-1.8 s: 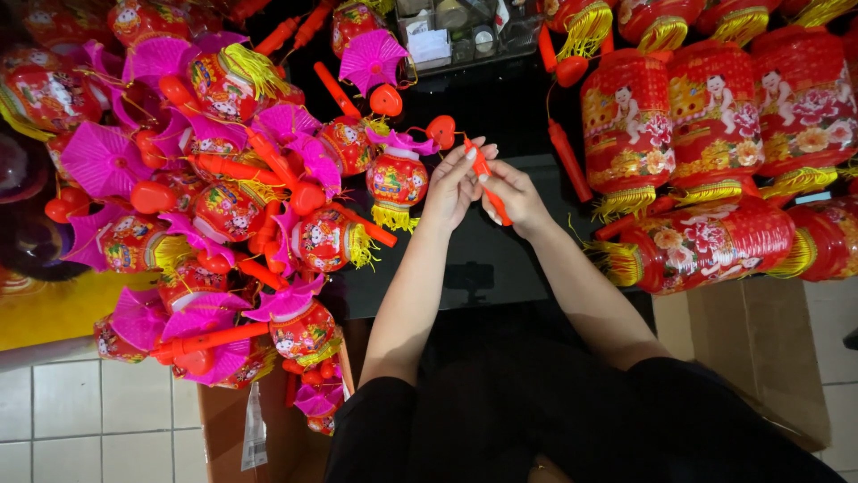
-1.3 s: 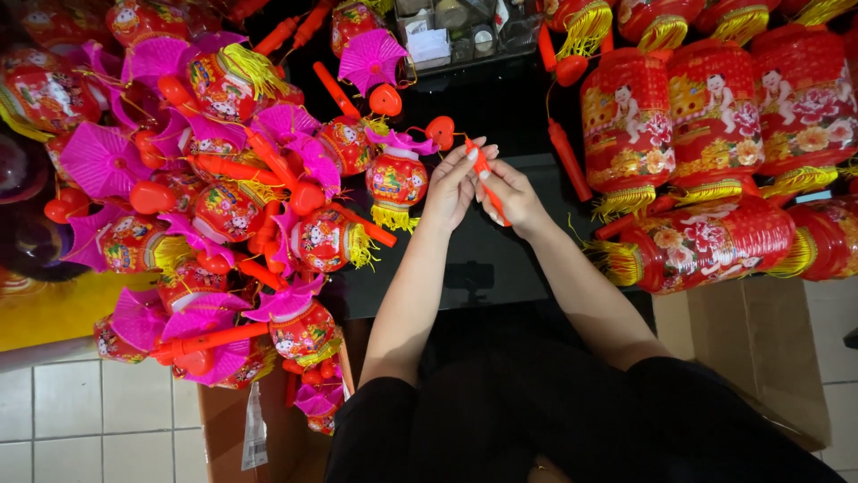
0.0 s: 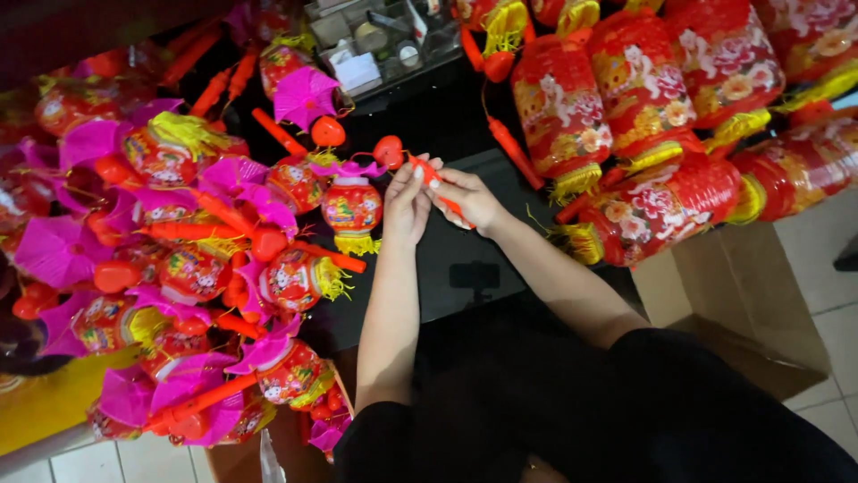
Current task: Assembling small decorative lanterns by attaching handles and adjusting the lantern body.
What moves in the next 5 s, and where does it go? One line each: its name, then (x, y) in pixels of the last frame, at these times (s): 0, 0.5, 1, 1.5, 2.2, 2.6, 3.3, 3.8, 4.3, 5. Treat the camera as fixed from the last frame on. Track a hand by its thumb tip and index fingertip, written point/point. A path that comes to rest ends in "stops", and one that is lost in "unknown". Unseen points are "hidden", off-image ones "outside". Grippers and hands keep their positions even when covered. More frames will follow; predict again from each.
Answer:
small red lantern with pink roof and yellow tassel: (351, 207) (351, 207) (351, 207) (351, 207) (351, 207) (351, 207) (351, 207) (395, 209) (443, 242) (428, 238)
red plastic lantern handle: (441, 190) (440, 191) (435, 180) (439, 181) (439, 181) (437, 183) (433, 183) (470, 186) (505, 152) (479, 210)
left hand: (421, 170)/(425, 155) (419, 170)/(427, 154) (411, 170)/(414, 156) (405, 170)/(411, 156) (397, 173)/(404, 162) (397, 171)/(405, 162) (414, 167)/(417, 155) (413, 243)/(349, 207) (441, 256)/(427, 218) (401, 240)/(423, 234)
right hand: (434, 185)/(424, 182) (435, 182)/(424, 187) (435, 191)/(429, 182) (452, 185)/(455, 186) (456, 187)/(464, 180) (450, 196)/(457, 178) (443, 198)/(444, 187) (472, 203)/(462, 184) (508, 167)/(491, 164) (484, 212)/(465, 220)

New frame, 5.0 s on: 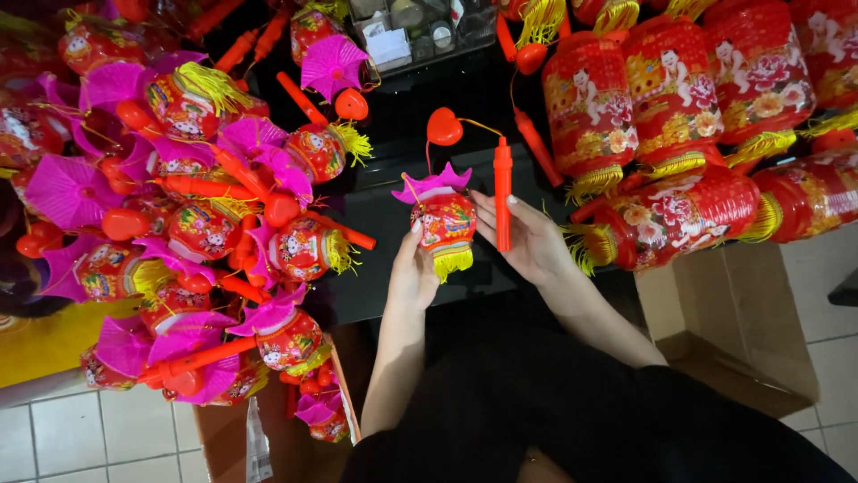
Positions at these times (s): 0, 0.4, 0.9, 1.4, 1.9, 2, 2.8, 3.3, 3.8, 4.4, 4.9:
small red lantern with pink roof and yellow tassel: (445, 219) (455, 232) (466, 232) (457, 231) (457, 239) (448, 243) (434, 208) (409, 173) (359, 169) stops
red plastic lantern handle: (503, 195) (509, 198) (525, 223) (515, 244) (516, 250) (525, 239) (496, 202) (489, 171) (487, 183) (481, 183) (479, 186)
left hand: (419, 217)/(440, 214) (454, 260)/(437, 211) (468, 261)/(449, 207) (445, 261)/(457, 257) (453, 279)/(440, 237) (454, 282)/(428, 219) (390, 217)/(451, 208) (380, 204)/(412, 199) (454, 160)/(464, 145) (452, 170)/(455, 156) (448, 166)/(451, 161)
right hand: (507, 197)/(486, 203) (500, 223)/(494, 205) (498, 232)/(499, 202) (508, 255)/(500, 234) (515, 261)/(501, 239) (505, 245)/(503, 223) (508, 196)/(484, 194) (498, 187)/(489, 168) (488, 198)/(492, 180) (500, 193)/(509, 178) (491, 200)/(510, 182)

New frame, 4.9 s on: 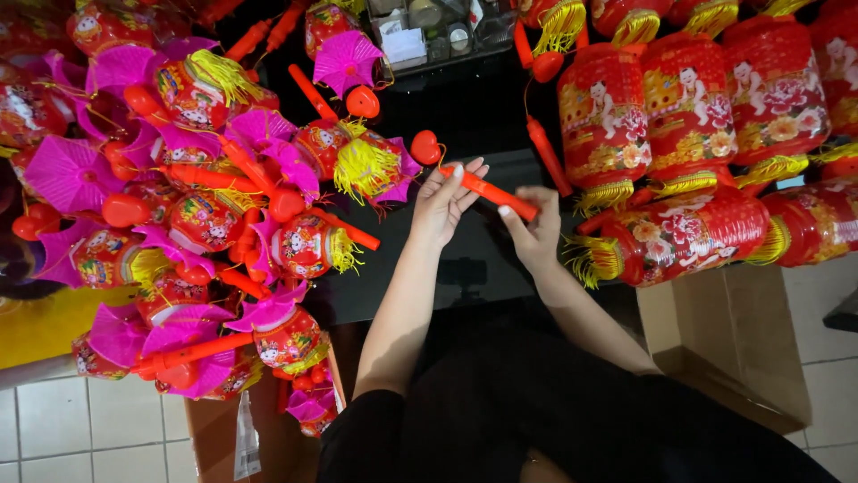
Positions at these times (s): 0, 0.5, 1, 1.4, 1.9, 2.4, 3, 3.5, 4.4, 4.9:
red plastic lantern handle: (491, 192) (492, 212) (544, 192) (490, 185) (487, 160) (485, 195) (462, 193) (471, 194) (484, 184) (492, 195)
small blue and white battery: hidden hidden (459, 202) (462, 186) (495, 140) (526, 161) stops
left hand: (460, 170)/(463, 165) (450, 163)/(459, 165) (456, 165)/(461, 167) (442, 161)/(450, 163) (428, 167)/(439, 166) (434, 157)/(445, 158) (422, 157)/(439, 156) (442, 164)/(443, 152) (468, 173)/(459, 148) (472, 182)/(468, 151)
right hand: (502, 207)/(522, 189) (483, 218)/(494, 207) (512, 186)/(516, 180) (469, 188)/(478, 189) (486, 163)/(493, 153) (475, 204)/(479, 191) (466, 203)/(469, 199) (475, 203)/(477, 201) (486, 197)/(492, 189) (504, 191)/(494, 206)

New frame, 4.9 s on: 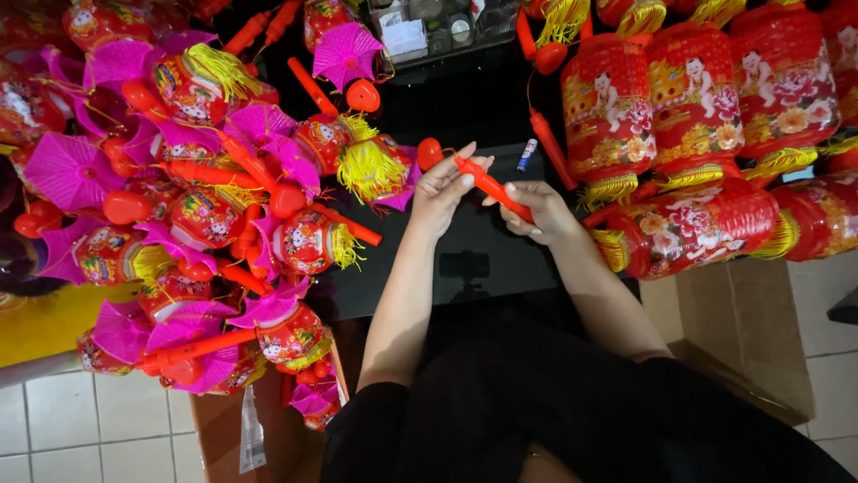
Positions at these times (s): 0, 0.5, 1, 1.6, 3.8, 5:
small red lantern with pink roof and yellow tassel: (379, 169) (379, 169) (380, 163) (278, 326) hidden hidden
red plastic lantern handle: (493, 189) (482, 182) (505, 168) (407, 261) hidden hidden
small red lantern with pink roof and yellow tassel: (341, 42) (341, 42) (341, 42) hidden (477, 127) (442, 149)
left hand: (473, 176)/(469, 145) (476, 175)/(467, 146) (486, 196)/(477, 172) (339, 350)/(249, 326) (396, 230)/(353, 216) (450, 178)/(432, 139)
right hand: (505, 186)/(495, 201) (492, 196)/(491, 191) (509, 182)/(505, 178) (420, 282)/(339, 262) (520, 125)/(522, 128) (440, 199)/(454, 200)

